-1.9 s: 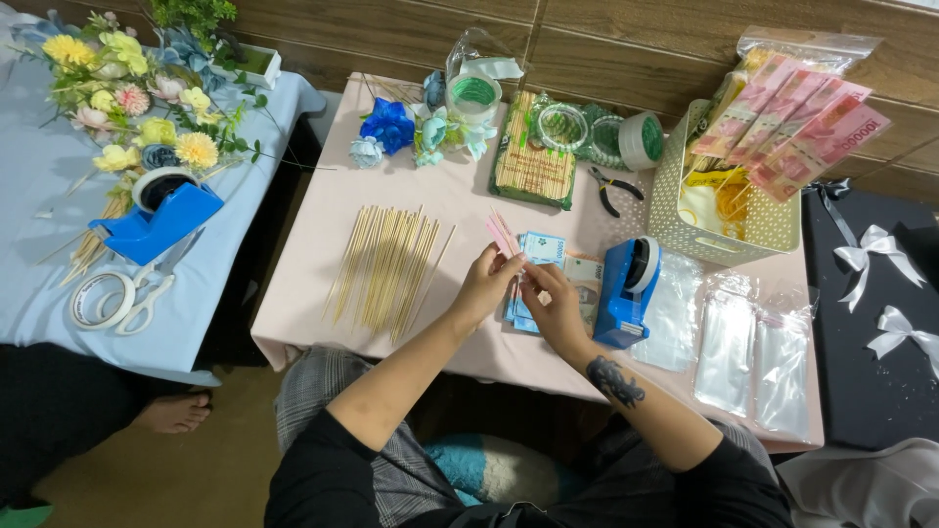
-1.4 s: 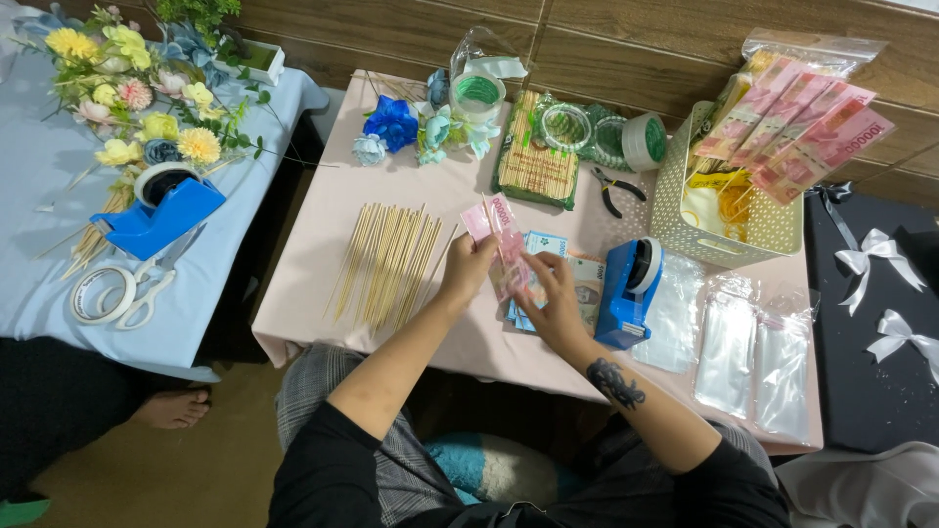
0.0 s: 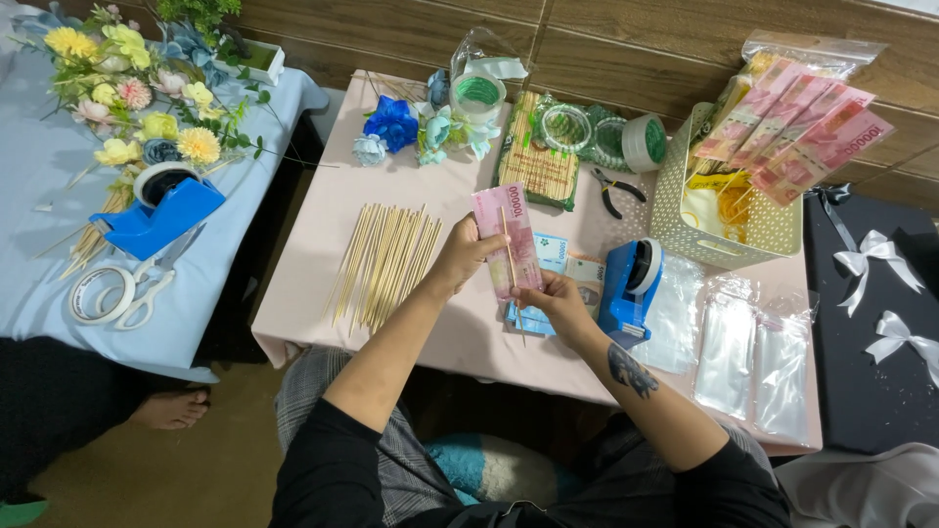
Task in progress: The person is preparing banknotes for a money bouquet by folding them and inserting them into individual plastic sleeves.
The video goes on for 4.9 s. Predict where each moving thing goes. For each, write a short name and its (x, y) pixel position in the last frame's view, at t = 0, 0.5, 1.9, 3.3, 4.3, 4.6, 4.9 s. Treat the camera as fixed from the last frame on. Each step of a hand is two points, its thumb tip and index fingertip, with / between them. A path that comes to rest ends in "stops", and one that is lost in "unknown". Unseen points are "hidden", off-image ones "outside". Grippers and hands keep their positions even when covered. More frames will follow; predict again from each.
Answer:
pink banknote in plastic sleeve: (508, 241) (519, 231) (576, 251) (555, 229) stops
wooden skewer: (511, 264) (520, 261) (560, 279) (545, 252) stops
left hand: (511, 239)/(505, 221) (525, 242)/(519, 235) (554, 294)/(558, 288) (537, 276)/(534, 272) stops
right hand: (511, 294)/(515, 287) (517, 283)/(520, 284) (587, 234)/(596, 232) (665, 296)/(666, 296) (650, 327)/(649, 330) (641, 343)/(639, 348) (636, 343)/(634, 349)

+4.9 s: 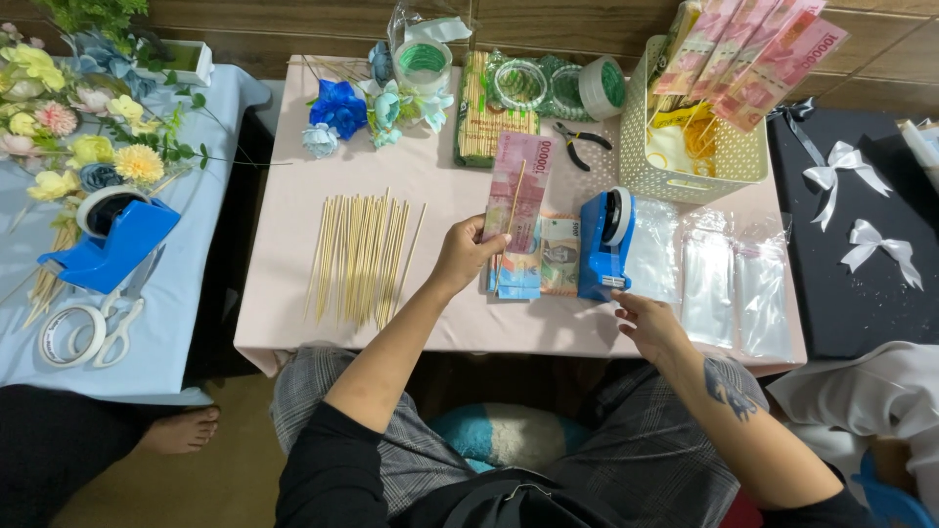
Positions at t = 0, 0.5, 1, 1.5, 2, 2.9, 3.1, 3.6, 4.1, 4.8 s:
pink banknote in plastic sleeve: (518, 192) (519, 191) (541, 209) (545, 211) (544, 212) (566, 200) (566, 200) (550, 185) stops
wooden skewer: (512, 216) (512, 217) (528, 234) (529, 241) (528, 239) (547, 230) (547, 230) (536, 213) stops
left hand: (510, 242)/(507, 240) (504, 241)/(503, 238) (512, 256)/(512, 255) (517, 260)/(512, 258) (522, 257)/(523, 245) (531, 265)/(533, 257) (533, 265)/(532, 257) (520, 250)/(519, 242) stops
right hand: (616, 292)/(615, 299) (569, 245)/(571, 244) (550, 202)/(562, 204) (550, 202)/(559, 205) (590, 176)/(586, 160) (562, 185)/(578, 212) (566, 186)/(583, 210) (629, 244)/(629, 240) (617, 280)/(615, 274) (615, 284)/(616, 291)

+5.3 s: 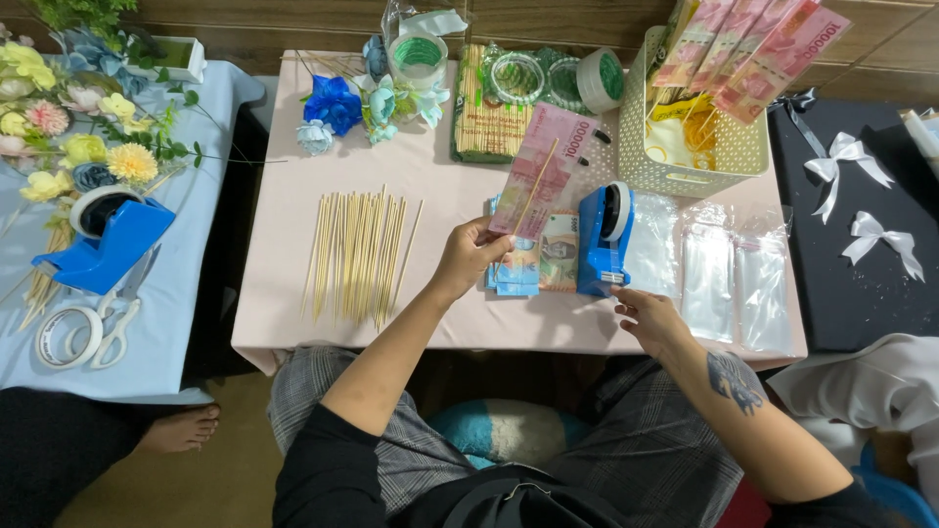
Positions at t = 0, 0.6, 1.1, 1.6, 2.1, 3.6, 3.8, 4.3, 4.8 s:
pink banknote in plastic sleeve: (541, 172) (535, 166) (545, 173) (553, 179) (552, 177) (553, 160) (558, 162) (554, 176) (553, 181)
wooden skewer: (530, 198) (522, 193) (528, 198) (536, 208) (536, 210) hidden hidden (518, 247) (513, 247)
right hand: (613, 291)/(612, 295) (572, 262)/(568, 257) (549, 197)/(555, 202) (553, 191)/(556, 198) (547, 186)/(555, 169) (572, 164)/(580, 149) (550, 171)/(553, 162) (543, 189)/(552, 201) (544, 192)/(549, 199)

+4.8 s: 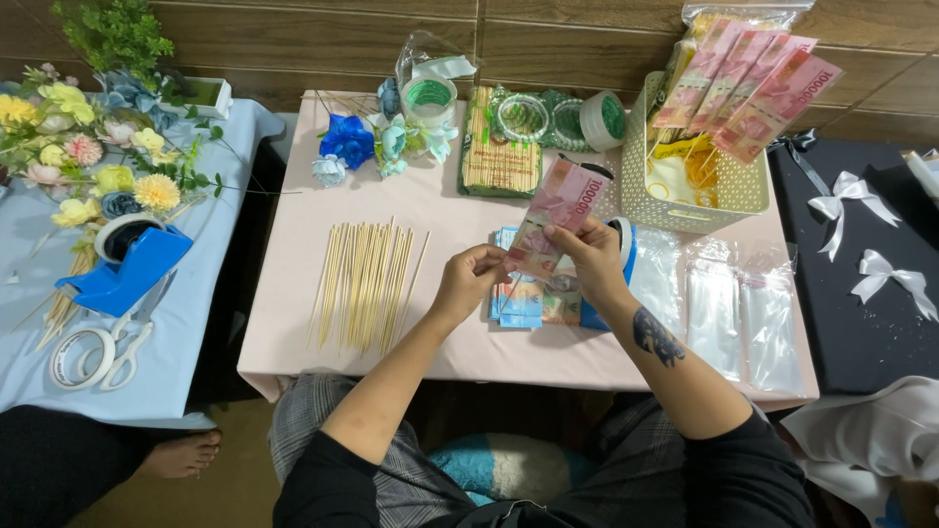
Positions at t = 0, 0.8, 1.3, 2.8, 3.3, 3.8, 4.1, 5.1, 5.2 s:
pink banknote in plastic sleeve: (556, 219) (778, 73) (707, 74) (677, 89) (675, 86) (676, 79) (676, 77) (686, 89) (686, 89)
left hand: (514, 266)/(513, 261) (467, 240)/(479, 230) (463, 239)/(472, 228) (468, 242)/(476, 232) (470, 244)/(479, 233) (470, 243)/(480, 233) (471, 241)/(480, 232) (462, 234)/(472, 224) (462, 233)/(472, 223)
right hand: (547, 229)/(552, 235) (774, 96)/(786, 84) (696, 99)/(700, 70) (685, 87)/(689, 79) (669, 94)/(685, 83) (674, 94)/(707, 75) (675, 93)/(695, 77) (667, 246)/(672, 246) (675, 250)/(684, 238)

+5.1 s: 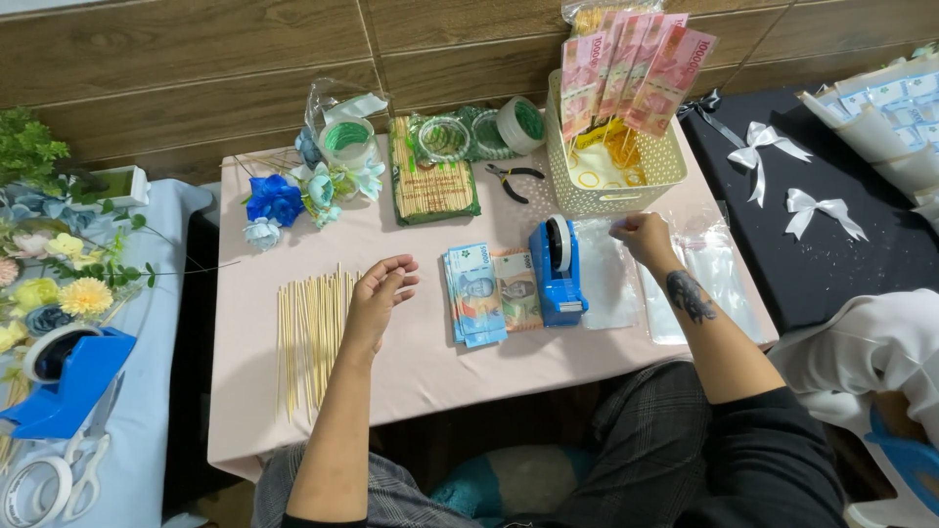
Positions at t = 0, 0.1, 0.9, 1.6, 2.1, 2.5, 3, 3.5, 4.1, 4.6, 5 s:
clear plastic sleeve: (610, 273) (610, 270) (495, 289) (466, 291) (462, 295) (464, 295) (467, 286) (467, 313) (429, 285) (425, 290) (326, 285)
left hand: (401, 271)/(410, 258) (401, 270)/(410, 257) (471, 307)/(455, 256) (416, 276)/(421, 268) (414, 284)/(417, 278) (423, 289)/(423, 285) (429, 294)/(434, 298) (436, 319)/(439, 324) (372, 278)/(387, 279) (399, 267)/(403, 246) (322, 265)/(301, 240)
right hand: (608, 231)/(613, 230) (616, 234)/(621, 220) (491, 250)/(496, 241) (487, 270)/(479, 254) (484, 280)/(472, 276) (484, 259)/(482, 268) (506, 223)/(505, 231) (490, 290)/(485, 298) (488, 251)/(489, 242) (461, 278)/(464, 272) (448, 342)/(458, 297)

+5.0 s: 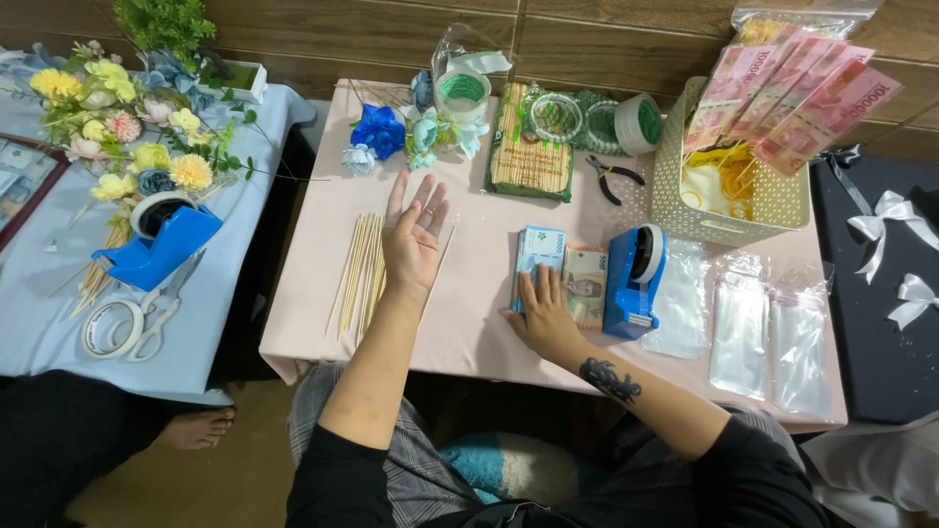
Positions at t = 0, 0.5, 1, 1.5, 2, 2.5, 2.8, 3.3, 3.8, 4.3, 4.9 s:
clear plastic sleeve: (414, 223) (419, 220) (412, 214) (412, 209) (415, 209) (415, 210) (414, 208) (414, 208) (435, 211) (471, 240) (468, 229)
stack of blue banknotes: (538, 273) (511, 270) (498, 277) stops
single blue banknote: hidden (545, 269) (543, 268) (542, 274) (541, 274) (542, 274) (543, 272) (534, 270) (559, 240) (535, 253) (563, 262)
left hand: (417, 202)/(404, 173) (426, 206)/(414, 177) (418, 205)/(407, 176) (417, 205)/(406, 174) (424, 207)/(415, 178) (424, 208)/(417, 178) (423, 207)/(415, 179) (423, 206)/(414, 178) (448, 209)/(449, 190) (490, 234)/(488, 211) (486, 219)/(491, 210)
right hand: (504, 314)/(525, 275) (479, 334)/(478, 289) (486, 320)/(490, 277) (527, 270)/(538, 265) (552, 263)/(563, 266) (527, 269)/(545, 268) (525, 269)/(540, 271) (550, 250)/(552, 259) (564, 225)/(559, 229) (545, 237)/(547, 250) (563, 240)/(557, 244)

